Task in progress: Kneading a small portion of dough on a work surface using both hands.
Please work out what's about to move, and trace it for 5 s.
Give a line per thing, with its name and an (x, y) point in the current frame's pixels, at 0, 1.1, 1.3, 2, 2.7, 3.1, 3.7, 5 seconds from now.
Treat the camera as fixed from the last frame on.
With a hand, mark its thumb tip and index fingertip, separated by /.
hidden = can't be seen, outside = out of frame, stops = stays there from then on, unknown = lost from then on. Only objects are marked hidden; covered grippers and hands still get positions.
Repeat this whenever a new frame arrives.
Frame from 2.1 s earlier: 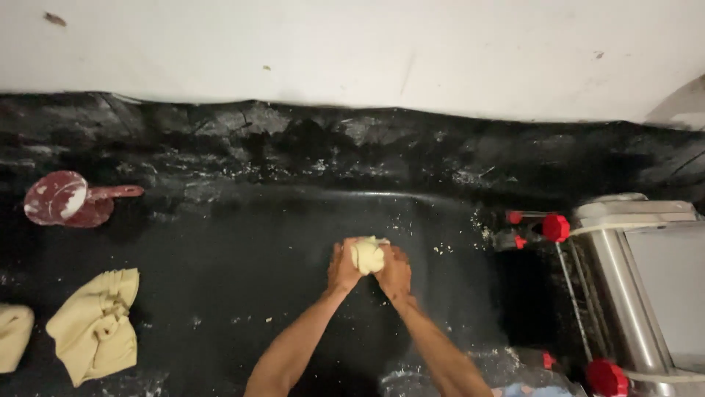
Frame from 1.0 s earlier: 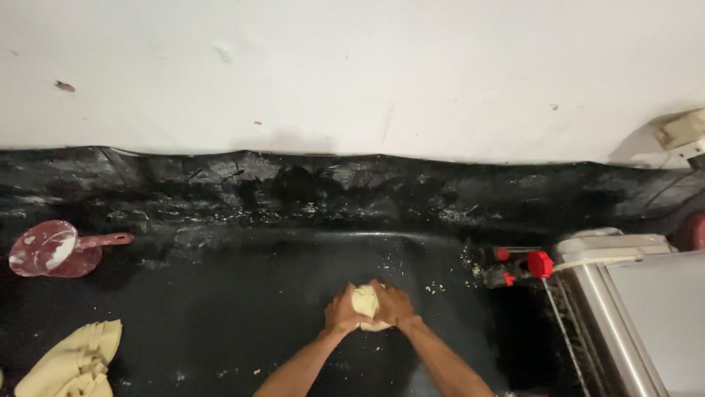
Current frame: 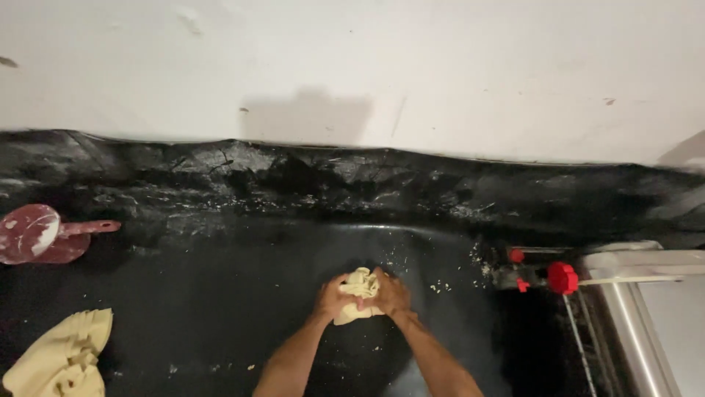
small pale yellow dough lump: (358, 294) (359, 322) (362, 310) (362, 307) (352, 339) (354, 330) (361, 304) (374, 314)
left hand: (362, 301)/(351, 276) (355, 323)/(357, 297) (349, 312)/(354, 293) (354, 314)/(356, 286) (348, 371)/(340, 327) (346, 358)/(352, 307) (358, 331)/(357, 273) (368, 346)/(365, 292)
right hand: (356, 306)/(371, 275) (372, 339)/(366, 304) (378, 319)/(365, 287) (361, 334)/(368, 281) (359, 368)/(361, 328) (360, 355)/(356, 305) (378, 317)/(364, 288) (381, 332)/(386, 306)

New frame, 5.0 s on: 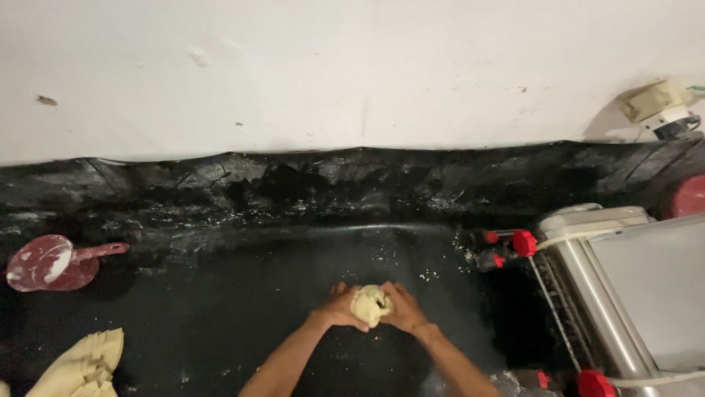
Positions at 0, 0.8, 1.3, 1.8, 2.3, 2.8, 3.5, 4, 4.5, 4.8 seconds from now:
small pale yellow dough lump: (370, 304) (367, 304) (367, 302) (363, 296) (359, 324) (376, 317) (380, 310) (363, 303) (377, 304) (384, 298)
left hand: (366, 333)/(360, 286) (367, 322)/(360, 281) (367, 329)/(364, 280) (359, 313)/(352, 276) (356, 331)/(340, 304) (380, 330)/(364, 300) (376, 327)/(387, 284) (361, 314)/(356, 275) (376, 333)/(386, 289) (393, 313)/(382, 280)
right hand: (378, 321)/(380, 297) (372, 318)/(377, 288) (365, 329)/(372, 285) (365, 305)/(370, 275) (361, 343)/(375, 316) (379, 323)/(373, 298) (371, 335)/(390, 288) (358, 314)/(363, 283) (363, 323)/(377, 286) (376, 320)/(389, 288)

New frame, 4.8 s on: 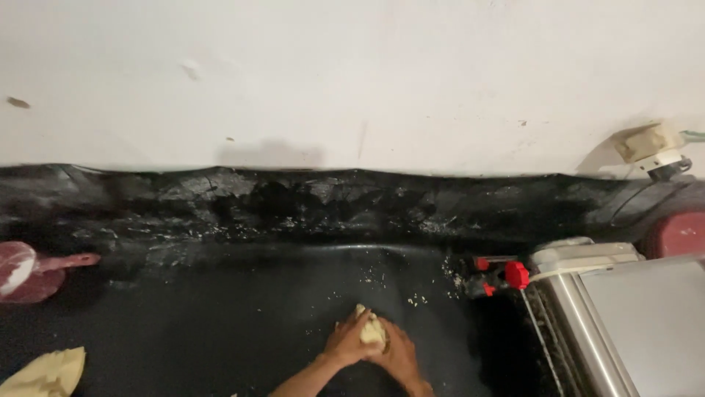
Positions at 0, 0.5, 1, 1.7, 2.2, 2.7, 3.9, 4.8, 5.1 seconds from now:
small pale yellow dough lump: (371, 330) (362, 324) (362, 323) (360, 311) (373, 331) (365, 324) (361, 339) (363, 325) (359, 322)
left hand: (380, 348)/(369, 310) (363, 290)/(357, 302) (351, 356)/(353, 296) (356, 327)/(348, 294) (375, 364)/(378, 305) (367, 340)/(368, 304) (373, 338)/(363, 319) (371, 352)/(368, 308) (373, 318)/(363, 302)
right hand: (362, 354)/(377, 318) (362, 307)/(368, 309) (359, 340)/(368, 297) (357, 326)/(362, 293) (364, 359)/(376, 300) (366, 341)/(369, 301) (366, 355)/(365, 329) (367, 354)/(372, 289) (368, 340)/(363, 295)

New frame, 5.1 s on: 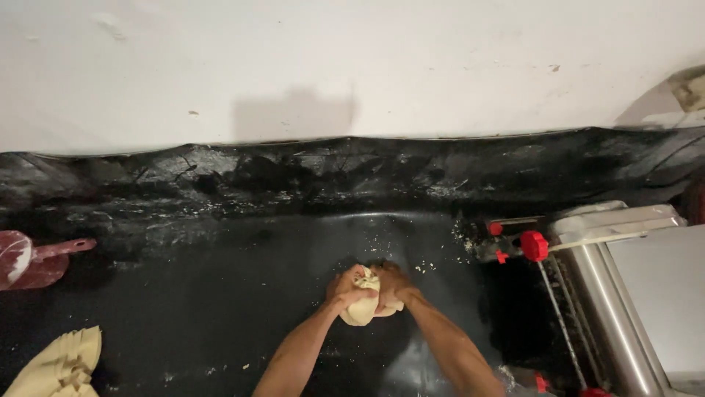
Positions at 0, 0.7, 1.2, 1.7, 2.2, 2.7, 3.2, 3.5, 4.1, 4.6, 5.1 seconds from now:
small pale yellow dough lump: (363, 298) (370, 315) (368, 319) (360, 304) (350, 307) (353, 294) (364, 293) (364, 282) (353, 301) (357, 313) (356, 310)
left hand: (378, 294)/(367, 277) (378, 341)/(368, 304) (372, 341)/(368, 285) (372, 323)/(354, 282) (346, 330)/(348, 280) (353, 311)/(340, 279) (364, 308)/(352, 277) (366, 287)/(353, 260) (356, 318)/(337, 300) (352, 334)/(348, 298) (336, 317)/(343, 295)
right hand: (373, 317)/(368, 269) (373, 332)/(369, 300) (376, 329)/(371, 291) (375, 304)/(364, 282) (349, 338)/(346, 277) (342, 318)/(346, 283) (364, 336)/(361, 278) (357, 306)/(358, 269) (359, 318)/(354, 299) (366, 337)/(352, 285) (363, 315)/(359, 291)

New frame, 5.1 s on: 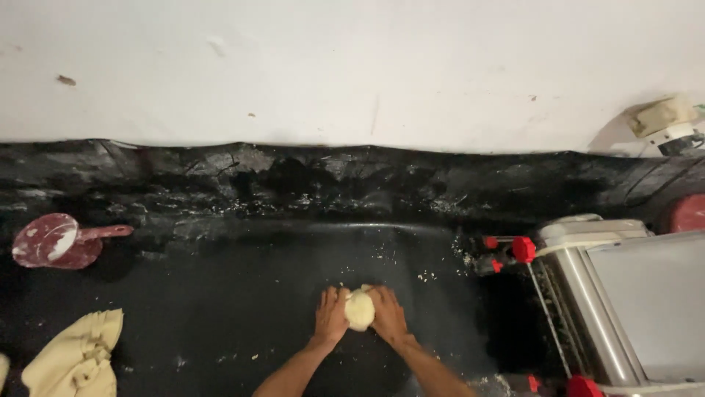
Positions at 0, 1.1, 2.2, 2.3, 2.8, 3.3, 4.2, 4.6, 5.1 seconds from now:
small pale yellow dough lump: (359, 309) (354, 304) (369, 296) (367, 295) (378, 323) (373, 328) (356, 311) (356, 306) (358, 318)
left hand: (340, 316)/(348, 295) (359, 321)/(344, 290) (368, 280)/(361, 276) (363, 273)/(355, 274) (379, 309)/(368, 315) (362, 288)/(360, 294) (355, 287)/(340, 292) (341, 301)/(338, 289) (344, 287)/(339, 292)
right hand: (365, 314)/(363, 291) (359, 327)/(357, 291) (363, 315)/(370, 283) (364, 312)/(375, 284) (391, 344)/(377, 298) (368, 316)/(372, 291) (355, 327)/(363, 310) (360, 338)/(359, 337) (348, 311)/(363, 299)

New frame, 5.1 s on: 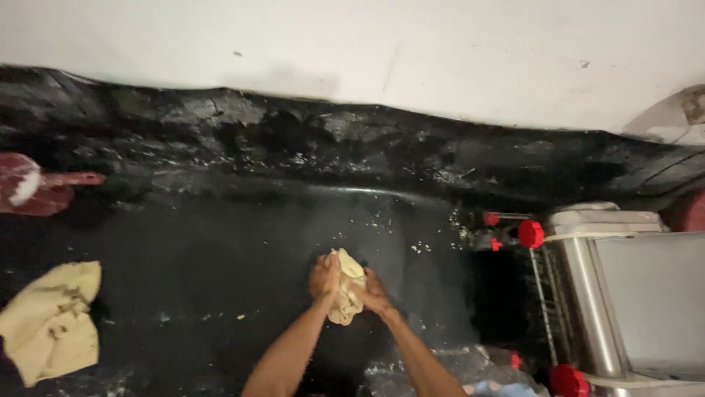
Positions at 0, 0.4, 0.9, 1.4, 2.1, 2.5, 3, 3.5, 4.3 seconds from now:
small pale yellow dough lump: (346, 286) (346, 277) (341, 283) (350, 298) (340, 270) (337, 267) (334, 276) (353, 273) (356, 275)
left hand: (334, 254)/(328, 257) (338, 248)/(329, 256) (334, 242)/(329, 251) (335, 244)/(332, 254) (329, 234)/(323, 233) (320, 229)/(319, 236) (316, 224)/(317, 233) (309, 233)/(311, 241) (343, 246)/(343, 245)
right hand: (336, 280)/(353, 267) (338, 298)/(353, 271) (333, 293)/(349, 278) (362, 314)/(368, 302) (342, 276)/(347, 257) (324, 284)/(334, 267) (348, 310)/(349, 292) (387, 283)/(394, 271) (357, 293)/(363, 278)

